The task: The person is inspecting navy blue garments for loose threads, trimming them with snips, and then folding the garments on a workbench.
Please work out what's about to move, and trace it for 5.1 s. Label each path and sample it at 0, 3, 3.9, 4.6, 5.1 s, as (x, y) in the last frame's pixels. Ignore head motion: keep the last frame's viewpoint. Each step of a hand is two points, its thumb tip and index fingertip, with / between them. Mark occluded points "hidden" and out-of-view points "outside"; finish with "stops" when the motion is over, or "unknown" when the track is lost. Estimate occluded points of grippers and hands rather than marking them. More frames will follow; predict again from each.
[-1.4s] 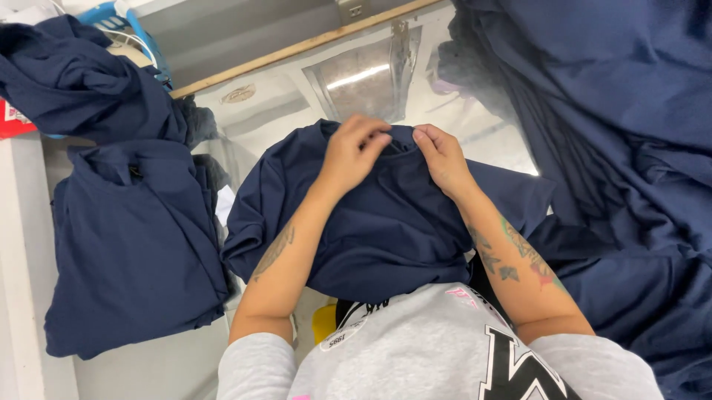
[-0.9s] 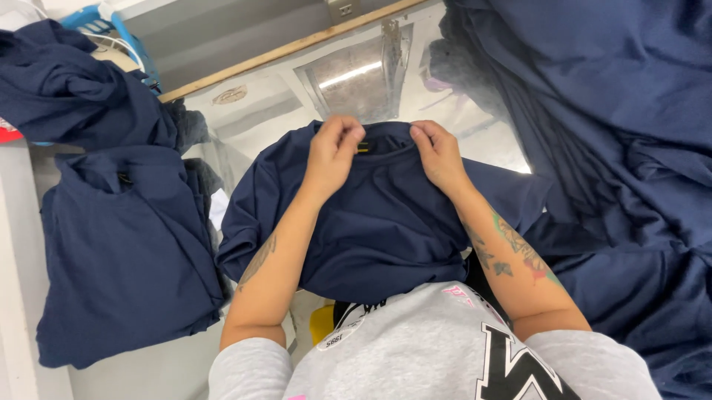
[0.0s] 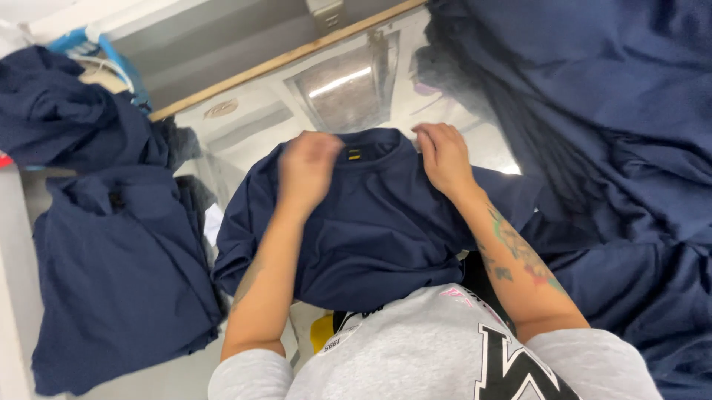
navy blue T-shirt: (373, 222) (389, 210) (367, 223) (368, 229) (370, 229)
thread snips: hidden (296, 181) hidden (344, 145) (343, 141)
left hand: (340, 142)/(334, 143) (295, 176)/(296, 161) (361, 116)/(359, 115) (375, 152)/(373, 145) (376, 150)/(375, 150)
right hand: (418, 132)/(414, 130) (383, 165)/(390, 139) (386, 138)/(387, 130) (399, 140)/(396, 126) (393, 150)/(386, 151)

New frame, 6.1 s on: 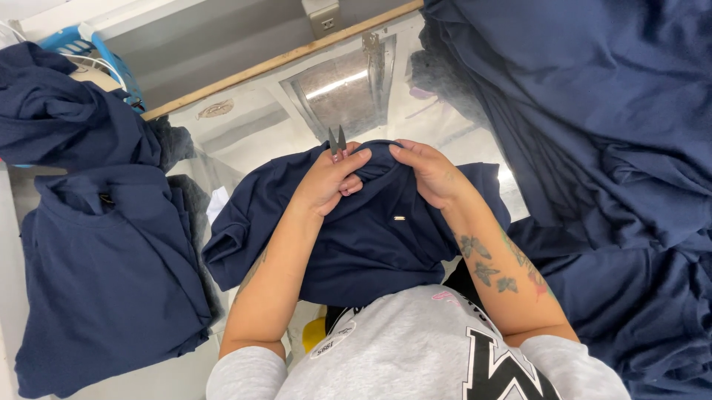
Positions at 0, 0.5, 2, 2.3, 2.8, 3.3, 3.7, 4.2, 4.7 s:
thread snips: (337, 144) (337, 146) (334, 177) (334, 178) (338, 186) (348, 197) (345, 187) (339, 185) (350, 190)
left hand: (370, 153)/(367, 159) (372, 162)/(371, 157) (369, 181)/(367, 176) (367, 183)/(363, 180) (368, 182)/(361, 169) (360, 189)/(366, 171) (365, 186)/(363, 181) (368, 184)/(366, 181) (372, 188)/(368, 180)
right hand: (390, 146)/(379, 152) (379, 151)/(370, 157) (375, 178)/(378, 175) (373, 182)/(375, 179) (375, 183)/(378, 172) (384, 179)/(377, 177) (385, 178)/(378, 183) (379, 179)/(373, 182) (380, 177)/(370, 180)

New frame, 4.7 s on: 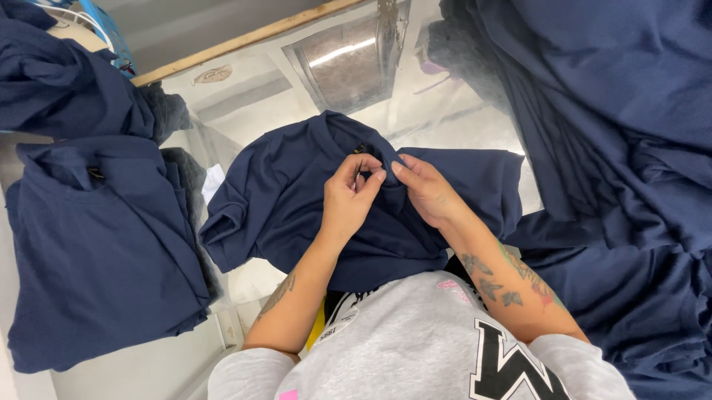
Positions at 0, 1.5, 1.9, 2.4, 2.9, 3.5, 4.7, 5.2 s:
navy blue T-shirt: (373, 217) (368, 212) (367, 207) (357, 215) (355, 224) (359, 222) (365, 210) (360, 194)
thread snips: (359, 176) hidden hidden (287, 146) (304, 176) (297, 166) (264, 170) hidden
left hand: (382, 174)/(378, 166) (351, 141)/(342, 124) (319, 137)/(314, 127) (315, 147)/(315, 145) (333, 164)/(321, 155) (323, 177)/(334, 172) (282, 174)/(263, 162) (225, 147)/(221, 134)
right hand: (392, 163)/(381, 165) (408, 154)/(411, 141) (442, 111)/(448, 105) (401, 149)/(392, 112) (342, 167)/(342, 154) (354, 153)/(348, 150) (450, 142)/(452, 136) (451, 113)/(456, 86)

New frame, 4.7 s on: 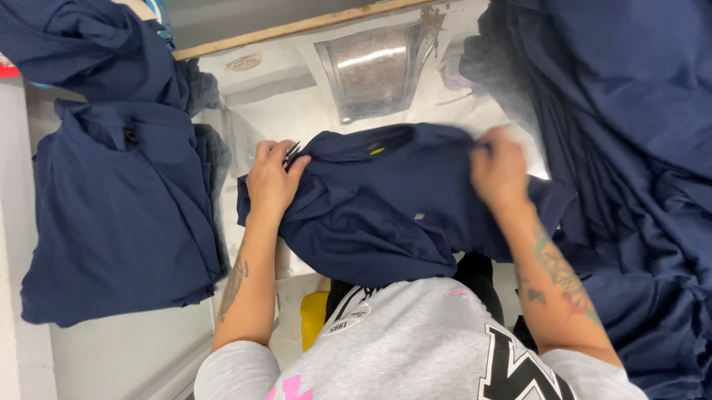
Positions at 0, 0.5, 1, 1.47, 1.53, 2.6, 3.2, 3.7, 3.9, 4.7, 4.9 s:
navy blue T-shirt: (384, 206) (382, 189) (373, 185) (379, 181) (382, 181) (381, 193) (384, 196) (389, 193) (384, 194) (380, 196) (366, 195)
thread snips: (290, 154) hidden hidden hidden hidden (330, 191) (325, 192) (323, 190) (323, 190) (325, 202) (330, 205)
left hand: (307, 161)/(291, 147) (257, 127)/(256, 114) (343, 104)/(339, 85) (339, 106)/(342, 88) (337, 107)/(342, 90) (312, 175)/(340, 168) (320, 178)/(339, 172) (322, 173)/(332, 171) (322, 172)/(327, 174) (317, 175)/(327, 180) (324, 178)/(336, 181)
right hand: (475, 150)/(479, 144) (481, 121)/(491, 95) (362, 118)/(366, 111) (450, 59)/(444, 59) (440, 71)/(437, 72) (603, 194)/(580, 177) (435, 187)/(435, 169) (440, 186)/(441, 173) (440, 185)/(442, 173) (437, 179)/(440, 178) (385, 184)/(377, 176)

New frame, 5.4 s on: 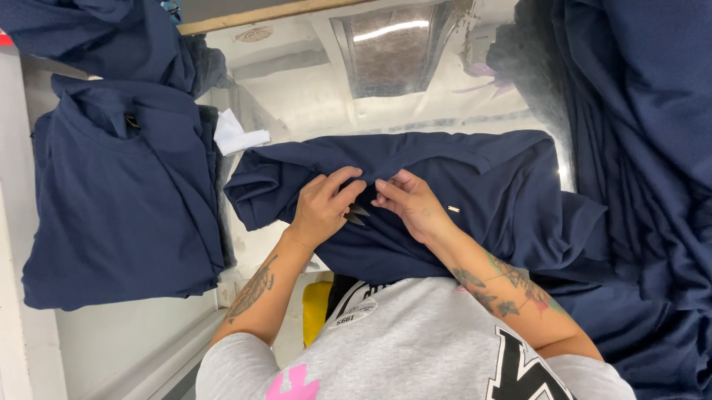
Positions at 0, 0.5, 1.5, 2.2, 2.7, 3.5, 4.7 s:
navy blue T-shirt: (389, 211) (392, 211) (393, 210) (410, 186) (409, 193) (409, 198) (416, 207)
thread snips: (354, 213) (361, 215) (351, 178) (409, 149) (447, 131) (401, 127) (438, 164)
left hand: (348, 184)/(365, 183) (356, 186)/(373, 183) (357, 179)/(375, 165) (396, 150)/(416, 124) (444, 135)/(461, 110) (425, 120)/(426, 127) (450, 163)/(456, 155)
right hand: (378, 184)/(375, 179) (380, 180)/(376, 179) (382, 180)/(378, 178) (469, 144)/(517, 127) (482, 125)/(482, 121) (489, 150)/(469, 150) (470, 166)/(452, 159)

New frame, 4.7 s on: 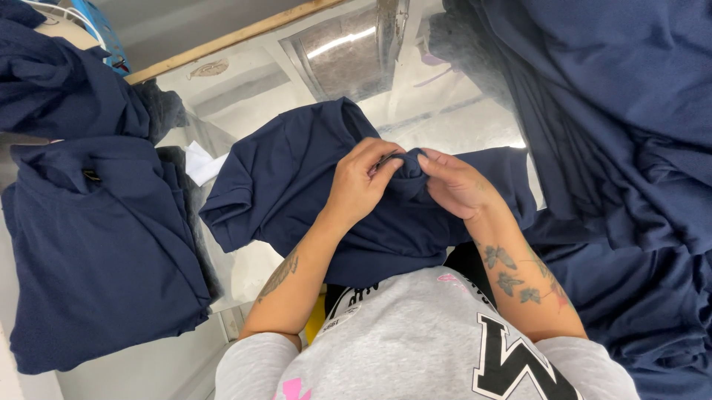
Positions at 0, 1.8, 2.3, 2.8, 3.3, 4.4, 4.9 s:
navy blue T-shirt: (378, 206) (309, 136) (341, 181) (362, 177) (361, 180) (370, 192) (371, 191)
thread snips: (386, 161) (35, 238) (191, 169) (273, 133) (326, 148) (369, 148) (370, 150)
left hand: (397, 158)/(400, 149) (107, 228)/(105, 220) (239, 193)/(229, 182) (279, 135)/(278, 129) (319, 147)/(322, 141) (382, 145)/(387, 131) (383, 144)/(388, 135)

